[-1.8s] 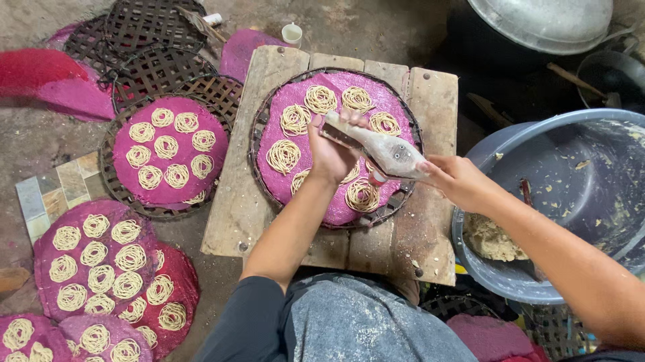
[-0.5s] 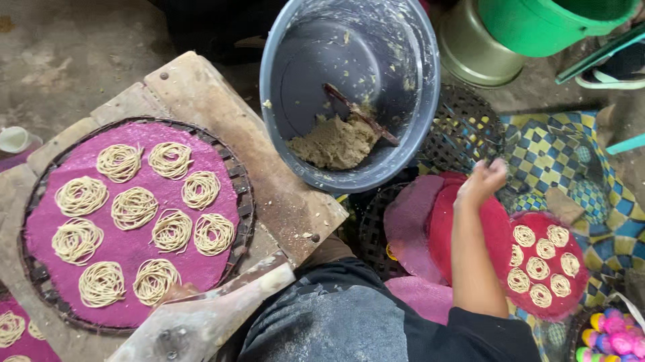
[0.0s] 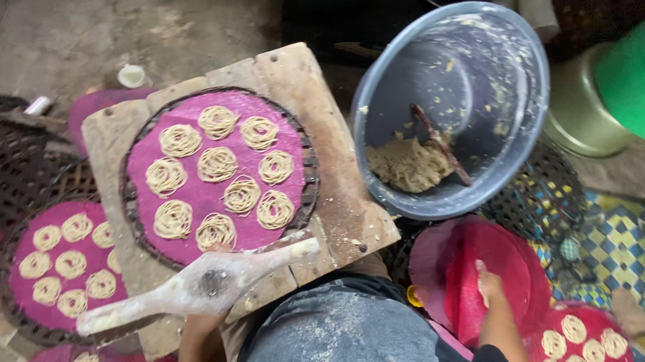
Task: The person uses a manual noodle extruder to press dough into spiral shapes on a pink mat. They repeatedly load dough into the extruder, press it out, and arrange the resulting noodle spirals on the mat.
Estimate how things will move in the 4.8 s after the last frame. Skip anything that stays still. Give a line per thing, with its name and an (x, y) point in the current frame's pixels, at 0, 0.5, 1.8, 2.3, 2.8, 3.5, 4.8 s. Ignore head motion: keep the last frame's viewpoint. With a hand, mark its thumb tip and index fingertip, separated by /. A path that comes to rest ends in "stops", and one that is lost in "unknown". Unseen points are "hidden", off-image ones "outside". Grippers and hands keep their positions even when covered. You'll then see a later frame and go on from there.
wooden hand noodle extruder: (210, 284) (179, 282) (226, 229) (342, 218) (417, 146) (349, 150) (331, 98)
bright pink-red round mat: (479, 282) (474, 134) (206, 165) stops
wooden dough stick: (441, 145) (441, 145) (441, 145) (441, 145) (449, 144) (457, 143) (426, 166)
left hand: (240, 281)/(235, 263) (211, 270)/(198, 252) (235, 245)/(235, 214) (320, 222)/(324, 202) (393, 172)/(398, 172) (346, 179)/(349, 168) (341, 117)/(330, 99)
right hand: (475, 259)/(485, 266) (498, 135)/(501, 118) (260, 241)/(240, 195) (418, 232)/(407, 226) (490, 131)/(493, 107) (472, 166)/(476, 157) (444, 173)/(425, 168)

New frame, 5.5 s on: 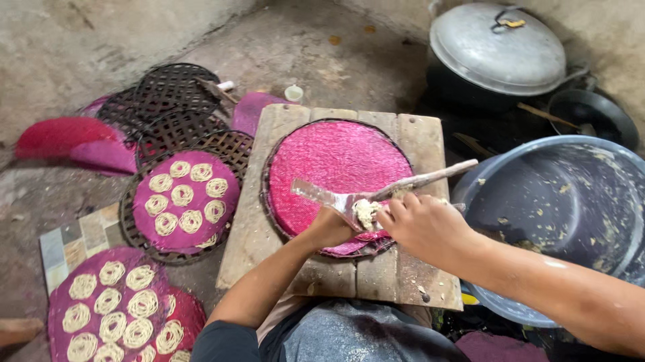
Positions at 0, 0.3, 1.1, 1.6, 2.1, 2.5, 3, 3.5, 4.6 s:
wooden hand noodle extruder: (363, 206) (330, 195) (316, 165) (320, 164) (338, 188) (318, 188) (310, 171) (331, 163) (354, 201)
wooden dough stick: (413, 209) (390, 198) (339, 179) (353, 192) (367, 191) (368, 188) (359, 180) (362, 202) (510, 261)
left hand: (369, 226)/(374, 200) (338, 212)/(336, 189) (324, 173)/(318, 161) (330, 172)/(292, 137) (342, 195)/(328, 160) (328, 194)/(327, 174) (321, 178)/(312, 161) (337, 169)/(324, 142) (362, 204)/(356, 192)
right hand: (404, 217)/(394, 201) (443, 209)/(427, 195) (355, 198)/(344, 175) (363, 206)/(355, 190) (381, 196)/(377, 199) (407, 194)/(387, 178) (391, 201)/(380, 185) (384, 220)/(372, 210) (418, 255)/(422, 244)

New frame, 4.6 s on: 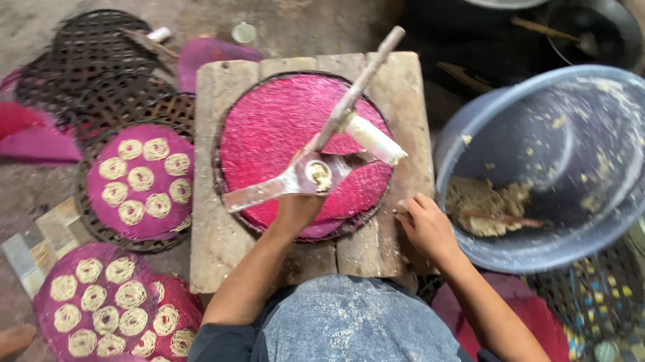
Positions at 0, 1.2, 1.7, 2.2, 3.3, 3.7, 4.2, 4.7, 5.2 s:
wooden hand noodle extruder: (321, 169) (352, 158) (329, 183) (318, 219) (291, 157) (282, 153) (308, 138) (314, 126) (245, 123)
left hand: (331, 172)/(322, 159) (341, 195)/(352, 187) (333, 204)/(325, 176) (327, 240)/(324, 218) (184, 133)/(198, 132) (172, 128)/(190, 129) (243, 130)/(265, 131) (219, 141)/(230, 126) (135, 105)/(163, 107)
right hand: (399, 215)/(402, 202) (432, 124)/(429, 77) (393, 174)/(416, 123) (322, 230)/(321, 182) (335, 158)/(344, 158) (318, 155)/(331, 157) (336, 142)/(349, 136) (343, 130)/(344, 155) (275, 120)/(291, 139)

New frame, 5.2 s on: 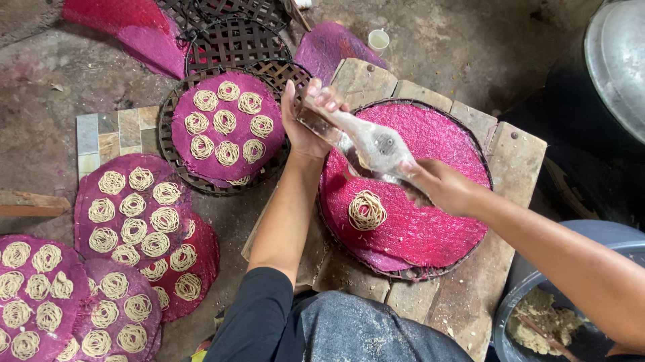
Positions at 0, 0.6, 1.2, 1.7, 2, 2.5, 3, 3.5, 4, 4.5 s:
wooden hand noodle extruder: (375, 149) (386, 142) (394, 126) (463, 154) (455, 183) (382, 174) (378, 165) (388, 159) (402, 155) (388, 135)
bright pink-red round mat: (405, 185) (405, 185) (405, 185) (402, 188) (408, 200) stops
dark round woven tray: (405, 189) (405, 189) (405, 189) (400, 191) (405, 201) (409, 205) stops
left hand: (289, 86)/(312, 99) (299, 84)/(321, 99) (337, 119)/(349, 122) (328, 141)/(327, 126) (334, 216)/(316, 192) (287, 115)/(316, 131) (280, 108)/(315, 128) (310, 107)/(342, 119) (345, 171)/(347, 149) (316, 69)/(324, 94)
right hand: (406, 162)/(402, 180) (413, 155)/(415, 178) (415, 145)/(420, 132) (494, 194)/(463, 174) (493, 214)/(457, 220) (409, 189)/(412, 206) (406, 183)/(409, 184) (412, 176)/(417, 168) (428, 180)/(428, 165) (410, 151)/(412, 148)

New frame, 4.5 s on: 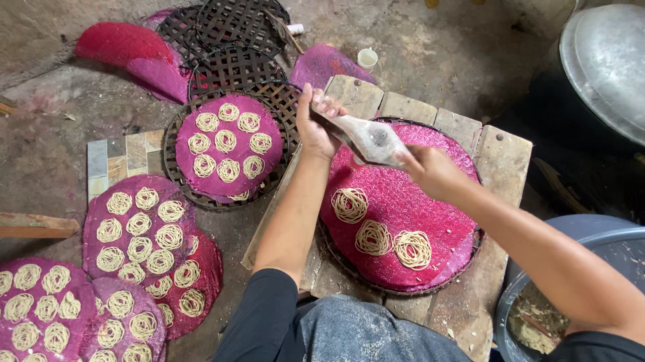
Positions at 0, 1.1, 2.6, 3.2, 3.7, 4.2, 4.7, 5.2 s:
wooden hand noodle extruder: (375, 142) (390, 132) (523, 281) (428, 263) outside (569, 361) (558, 285) (559, 289)
dark round woven tray: (398, 206) (398, 206) (392, 199) (395, 219) stops
wooden dough stick: (539, 329) (539, 329) hidden hidden hidden hidden outside outside
left hand: (304, 85)/(313, 107) (344, 124)/(353, 123) (332, 144)/(345, 119) (407, 282)/(433, 249) (398, 338)/(418, 331) (497, 326)/(505, 336) (544, 314)/(547, 298) (548, 311)/(553, 299)
right hand: (397, 156)/(401, 154) (413, 145)/(418, 146) (498, 296)/(492, 260) (445, 284)/(465, 245) outside outside outside outside

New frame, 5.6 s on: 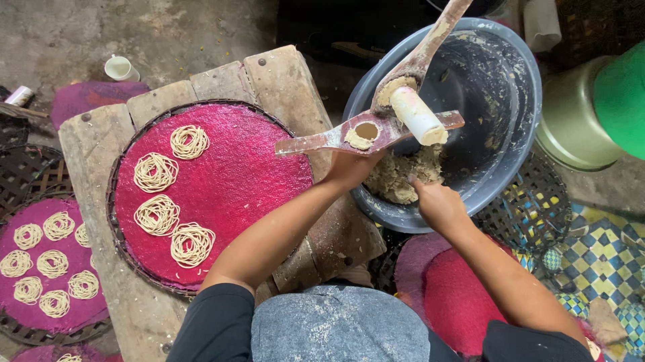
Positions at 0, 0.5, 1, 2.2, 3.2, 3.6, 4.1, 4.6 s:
wooden hand noodle extruder: (375, 125) (302, 120) (251, 166) (186, 166) (142, 167) (178, 132) (150, 202) (116, 262)
wooden dough stick: (413, 179) (442, 183) (288, 162) (173, 167) (199, 145) (233, 174) (397, 167) (400, 166)
left hand: (384, 149)/(382, 136) (319, 134)/(308, 111) (273, 187)/(263, 151) (208, 174)/(192, 156) (170, 162)/(142, 144) (190, 142)/(130, 103) (183, 217)/(174, 211) (157, 264)/(148, 256)
right hand: (426, 195)/(411, 177) (470, 193)/(450, 181) (307, 166)/(292, 152) (229, 151)/(203, 136) (266, 146)/(247, 129) (269, 189)/(255, 169) (394, 187)/(395, 171) (333, 202)/(330, 196)

